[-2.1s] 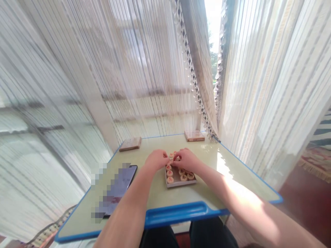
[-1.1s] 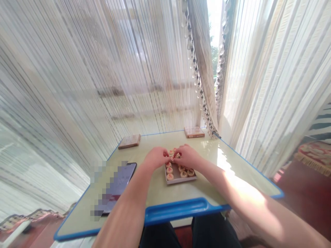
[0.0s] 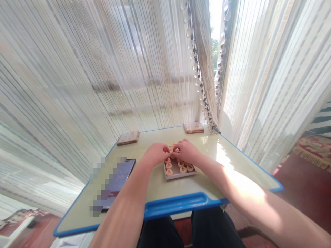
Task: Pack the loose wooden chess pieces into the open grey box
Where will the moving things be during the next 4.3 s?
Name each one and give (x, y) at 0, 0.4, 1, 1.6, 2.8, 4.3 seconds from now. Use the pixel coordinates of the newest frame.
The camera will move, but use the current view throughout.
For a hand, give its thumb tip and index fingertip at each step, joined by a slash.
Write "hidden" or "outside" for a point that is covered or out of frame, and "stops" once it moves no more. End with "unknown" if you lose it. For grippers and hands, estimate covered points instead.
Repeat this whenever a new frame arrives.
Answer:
left hand: (168, 154)/(169, 154) (167, 154)/(170, 154) (168, 153)/(167, 154) (168, 154)/(168, 155) (165, 153)/(167, 155) (168, 143)/(170, 148)
right hand: (172, 154)/(174, 153) (172, 155)/(174, 154) (175, 152)/(175, 151) (175, 141)/(178, 147) (172, 156)/(173, 155) (190, 144)/(186, 144)

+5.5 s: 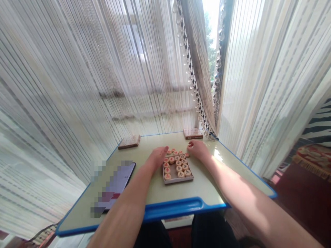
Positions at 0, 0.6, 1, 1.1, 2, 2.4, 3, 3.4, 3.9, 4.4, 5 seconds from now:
round wooden chess piece: (189, 145) (173, 145) (173, 144) (173, 144) (173, 151) (172, 166) stops
left hand: (168, 147)/(169, 151) (174, 150)/(176, 143) (172, 148)/(174, 140) (171, 147)/(175, 140) (168, 150)/(174, 146) (165, 151)/(171, 148) (167, 151)/(171, 148) (167, 151)/(171, 148) (167, 151)/(171, 148) (166, 151)/(170, 149) (172, 159)/(171, 154)
right hand: (189, 147)/(188, 145) (175, 147)/(173, 144) (174, 148)/(174, 145) (174, 148)/(175, 145) (173, 155)/(174, 153) (172, 169)/(176, 168) (174, 169)/(177, 170) (174, 169)/(177, 168) (174, 168)/(178, 168) (173, 168)/(177, 167) (177, 159)/(175, 159)

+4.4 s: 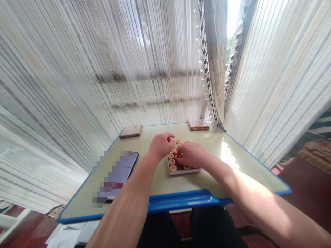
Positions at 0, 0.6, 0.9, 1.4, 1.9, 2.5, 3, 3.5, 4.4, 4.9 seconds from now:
round wooden chess piece: hidden hidden hidden hidden (190, 142) (191, 142) (189, 139) (176, 153) (176, 154) (177, 156)
left hand: (171, 141)/(175, 139) (177, 150)/(175, 144) (176, 151)/(175, 146) (170, 141)/(172, 141) (167, 139)/(169, 140) (166, 140)/(170, 140) (167, 140)/(170, 140) (169, 140)/(171, 141) stops
right hand: (178, 158)/(181, 157) (181, 149)/(179, 149) (181, 152)/(178, 152) (188, 138)/(184, 138) (193, 142)/(189, 142) (191, 145)/(190, 144) (189, 140)/(188, 135) (177, 156)/(176, 154) (177, 157)/(176, 155) (190, 142)/(185, 143)

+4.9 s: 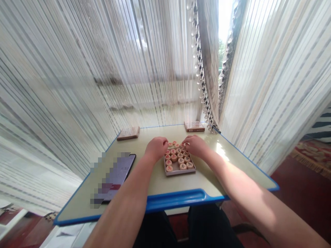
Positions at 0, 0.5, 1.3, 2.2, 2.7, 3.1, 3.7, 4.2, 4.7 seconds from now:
round wooden chess piece: (183, 145) (185, 144) (188, 142) (188, 142) (189, 141) (185, 139) (174, 160) (174, 164) (174, 163)
round wooden chess piece: (170, 145) (170, 145) (170, 145) (168, 144) (162, 143) stops

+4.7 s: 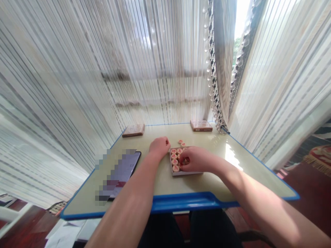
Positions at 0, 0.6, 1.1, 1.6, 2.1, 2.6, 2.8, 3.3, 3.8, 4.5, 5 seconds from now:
round wooden chess piece: (168, 143) (168, 143) (169, 143) (168, 143) (170, 138) (178, 140) (180, 141) (181, 141) (183, 140) (182, 164) (182, 166)
left hand: (169, 145)/(168, 145) (169, 144)/(168, 145) (169, 145)/(168, 145) (169, 145)/(168, 145) (170, 140)/(172, 136) (181, 144)/(179, 134) (184, 145)/(181, 138) (184, 145)/(180, 138) (184, 145)/(181, 137) (177, 140)/(179, 138) (177, 142)/(179, 139)
right hand: (184, 167)/(186, 168) (184, 165)/(184, 166) (184, 164)/(184, 165) (184, 164)/(184, 165) (182, 155)/(181, 155) (185, 144)/(183, 139) (183, 144)/(182, 141) (184, 144)/(182, 140) (184, 145)/(183, 140) (185, 165)/(182, 161) (185, 167)/(184, 167)

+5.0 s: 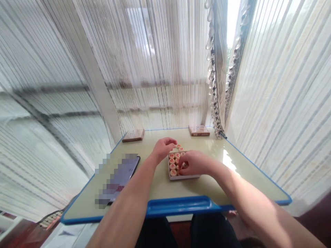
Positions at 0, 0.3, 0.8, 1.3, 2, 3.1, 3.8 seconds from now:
round wooden chess piece: (180, 149) (180, 149) (180, 149) (180, 149) (180, 149) (188, 144) (178, 164)
left hand: (175, 146)/(177, 144) (176, 147)/(177, 144) (175, 148)/(178, 145) (174, 147)/(177, 145) (167, 144)/(171, 142) (177, 145)/(176, 152) (177, 146)/(177, 152)
right hand: (183, 172)/(182, 171) (182, 172)/(184, 173) (182, 168)/(185, 172) (184, 170)/(186, 173) (185, 147)/(182, 146) (188, 148)/(186, 145) (181, 169)/(179, 170)

